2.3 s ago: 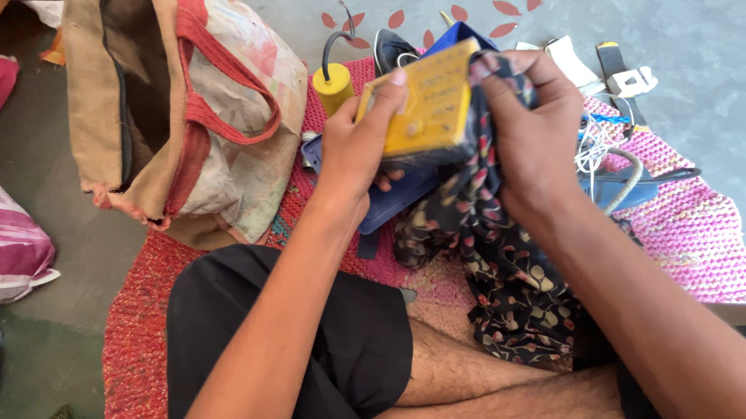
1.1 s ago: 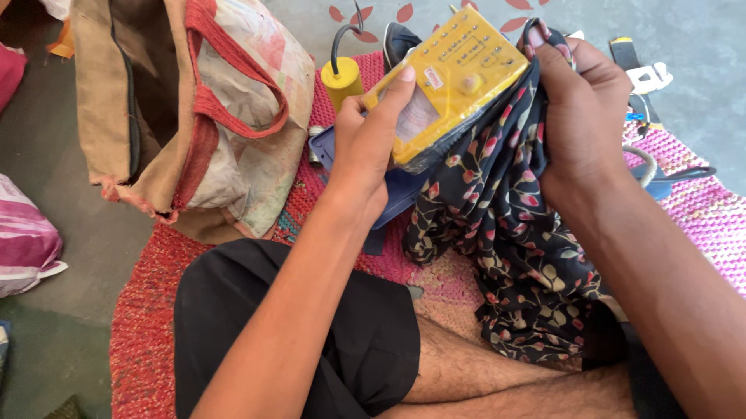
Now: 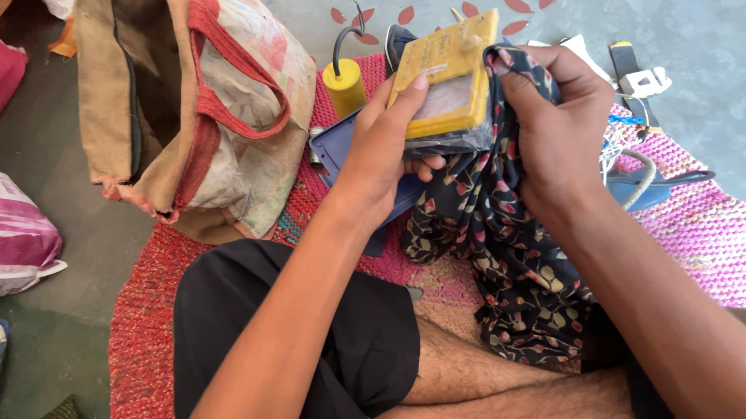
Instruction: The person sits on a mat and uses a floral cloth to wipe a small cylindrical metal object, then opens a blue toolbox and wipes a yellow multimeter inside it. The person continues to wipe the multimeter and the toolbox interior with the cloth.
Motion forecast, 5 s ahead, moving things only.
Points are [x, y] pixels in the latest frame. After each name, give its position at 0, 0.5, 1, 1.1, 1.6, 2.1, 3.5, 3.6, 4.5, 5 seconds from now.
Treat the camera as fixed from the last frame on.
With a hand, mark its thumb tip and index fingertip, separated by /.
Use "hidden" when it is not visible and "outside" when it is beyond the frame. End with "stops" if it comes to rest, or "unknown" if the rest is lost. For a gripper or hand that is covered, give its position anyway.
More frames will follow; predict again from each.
yellow multimeter: [445, 84] [469, 102] [456, 91] [465, 99] [443, 87] [461, 105] [441, 74] [434, 70] [443, 80] [439, 79]
left hand: [421, 76]/[435, 78] [440, 92]/[449, 90] [430, 85]/[440, 87] [437, 93]/[444, 90] [421, 83]/[425, 77] [442, 106]/[435, 65] [427, 78]/[390, 74] [419, 73]/[378, 73] [425, 87]/[396, 63] [384, 69]/[400, 61]
right hand: [504, 67]/[503, 64] [552, 42]/[547, 53] [519, 55]/[518, 61] [533, 51]/[532, 58] [499, 74]/[496, 74] [524, 69]/[519, 71] [496, 77]/[509, 79] [476, 103]/[488, 105] [522, 66]/[526, 69] [486, 84]/[513, 69]

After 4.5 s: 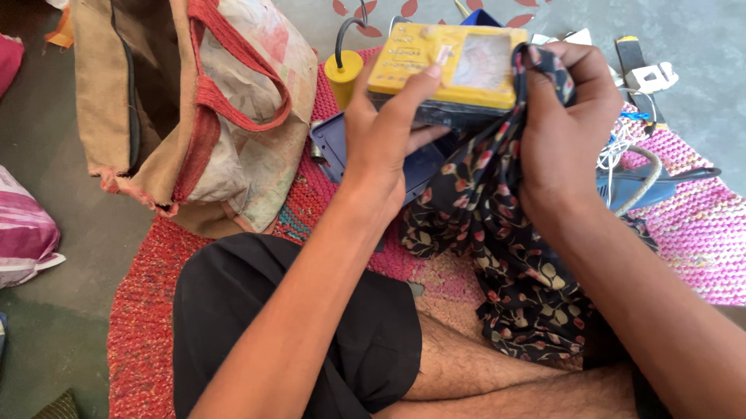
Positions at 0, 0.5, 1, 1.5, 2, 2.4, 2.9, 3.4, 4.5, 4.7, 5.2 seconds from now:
yellow multimeter: [448, 70] [444, 69] [447, 77] [432, 68] [432, 75] [434, 76] [435, 76] [449, 80] [467, 67] [455, 58] [484, 75]
left hand: [430, 76]/[400, 52] [388, 57]/[403, 51] [415, 74]/[379, 68] [396, 79]/[352, 63] [398, 81]/[398, 62] [398, 80]/[394, 62] [400, 81]/[384, 61] [430, 83]/[394, 79] [400, 69]/[434, 77] [404, 61]/[437, 83] [423, 81]/[466, 67]
right hand: [530, 56]/[534, 60] [493, 74]/[520, 59] [521, 56]/[532, 64] [542, 70]/[514, 56] [514, 73]/[511, 55] [513, 72]/[510, 53] [513, 69]/[510, 52] [494, 74]/[505, 65] [526, 62]/[526, 54] [485, 79]/[493, 70] [524, 56]/[533, 47]

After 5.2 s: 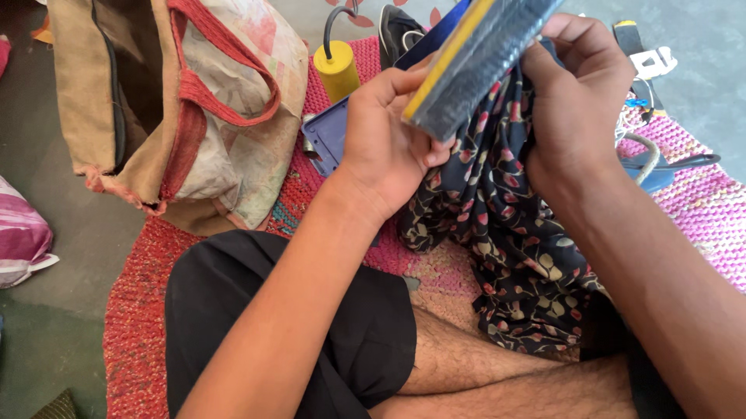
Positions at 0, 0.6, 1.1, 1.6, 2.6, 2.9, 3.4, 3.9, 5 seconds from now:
yellow multimeter: [480, 61] [420, 69] [474, 81] [467, 74] [476, 84] [478, 82] [474, 77] [440, 67] [484, 97]
black floral cloth: [508, 215] [497, 227] [509, 227] [507, 238] [504, 242] [504, 243] [508, 244] [514, 223] [513, 240]
left hand: [417, 68]/[462, 53] [389, 51]/[432, 61] [434, 49]/[483, 88] [397, 38]/[432, 48] [408, 49]/[452, 52] [424, 46]/[457, 49] [410, 44]/[417, 51] [373, 34]/[379, 45] [437, 52]/[449, 61]
right hand: [523, 40]/[532, 30] [460, 71]/[471, 65] [520, 26]/[529, 28] [438, 92]/[439, 69] [465, 76]/[469, 61] [449, 85]/[455, 43] [437, 135]/[426, 81] [487, 110]/[483, 105] [502, 49]/[484, 42]

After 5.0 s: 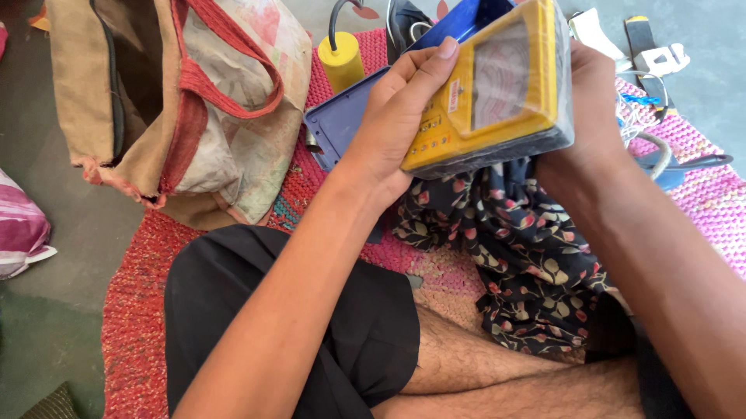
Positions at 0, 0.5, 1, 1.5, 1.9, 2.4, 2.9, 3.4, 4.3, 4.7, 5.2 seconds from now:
yellow multimeter: [492, 93] [495, 96] [466, 70] [474, 82] [496, 95] [479, 74] [473, 83] [487, 88] [447, 94] [459, 70] [444, 80]
black floral cloth: [518, 239] [517, 242] [513, 233] [518, 227] [517, 239] [512, 242] [529, 219] [528, 232] [526, 228] [527, 229] [519, 228]
left hand: [445, 46]/[456, 56] [441, 51]/[457, 61] [400, 27]/[421, 34] [425, 37]/[440, 51] [444, 49]/[456, 59] [412, 33]/[427, 41] [425, 44]/[431, 56] [437, 46]/[442, 56] [435, 55]/[400, 51] [436, 62]/[434, 42] [441, 58]/[442, 48]
right hand: [511, 44]/[492, 37] [468, 101]/[468, 46] [448, 104]/[445, 71] [524, 41]/[514, 41] [517, 51]/[492, 36] [444, 142]/[431, 81] [544, 58]/[530, 43] [504, 63]/[491, 67] [504, 54]/[507, 54] [501, 67]/[510, 54] [488, 77]/[498, 72]

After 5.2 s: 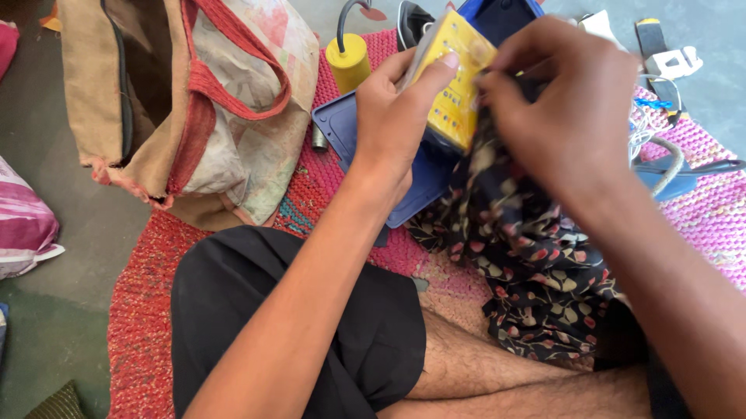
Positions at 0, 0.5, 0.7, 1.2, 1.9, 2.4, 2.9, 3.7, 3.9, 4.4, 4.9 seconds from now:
yellow multimeter: [450, 81] [444, 75] [435, 81] [447, 77] [454, 83] [449, 69] [459, 83] [438, 60] [444, 55] [450, 57] [454, 47]
black floral cloth: [525, 230] [525, 248] [522, 242] [523, 241] [527, 237] [524, 246] [530, 214] [512, 234] [513, 234] [522, 226] [525, 235]
left hand: [447, 59]/[449, 49] [443, 66]/[439, 54] [436, 63]/[431, 57] [432, 48]/[437, 58] [447, 50]/[441, 58] [401, 45]/[429, 67] [441, 42]/[437, 44] [372, 35]/[381, 35] [391, 35]/[390, 30] [450, 51]/[415, 32] [448, 43]/[420, 27]
right hand: [495, 79]/[505, 73] [464, 102]/[471, 76] [474, 100]/[474, 79] [465, 90]/[473, 74] [489, 78]/[497, 69] [455, 109]/[453, 100] [541, 63]/[533, 58] [474, 102]/[467, 97] [465, 99]/[461, 90] [504, 69]/[495, 63] [474, 65]/[480, 66]

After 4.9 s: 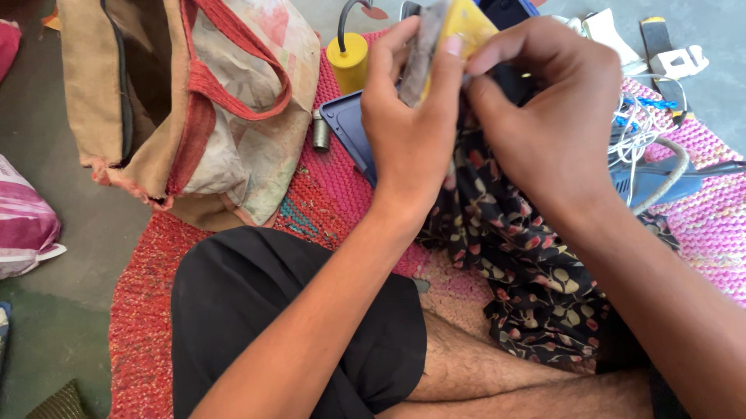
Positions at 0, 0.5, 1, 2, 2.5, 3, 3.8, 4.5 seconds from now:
yellow multimeter: [455, 49] [456, 73] [440, 57] [446, 56] [456, 44] [455, 62] [454, 43] [437, 49]
black floral cloth: [527, 239] [531, 220] [519, 227] [522, 226] stops
left hand: [448, 46]/[420, 29] [444, 58]/[417, 33] [405, 44]/[380, 24] [407, 39]/[382, 27] [456, 52]/[419, 26] [428, 47]/[397, 28] [444, 48]/[411, 31] [371, 28]/[364, 17]
right hand: [474, 68]/[480, 68] [541, 52]/[541, 51] [469, 96]/[475, 84] [479, 89]/[491, 80] [482, 57]/[499, 52] [507, 55]/[524, 51] [472, 80]/[490, 72] [509, 61]/[525, 45]

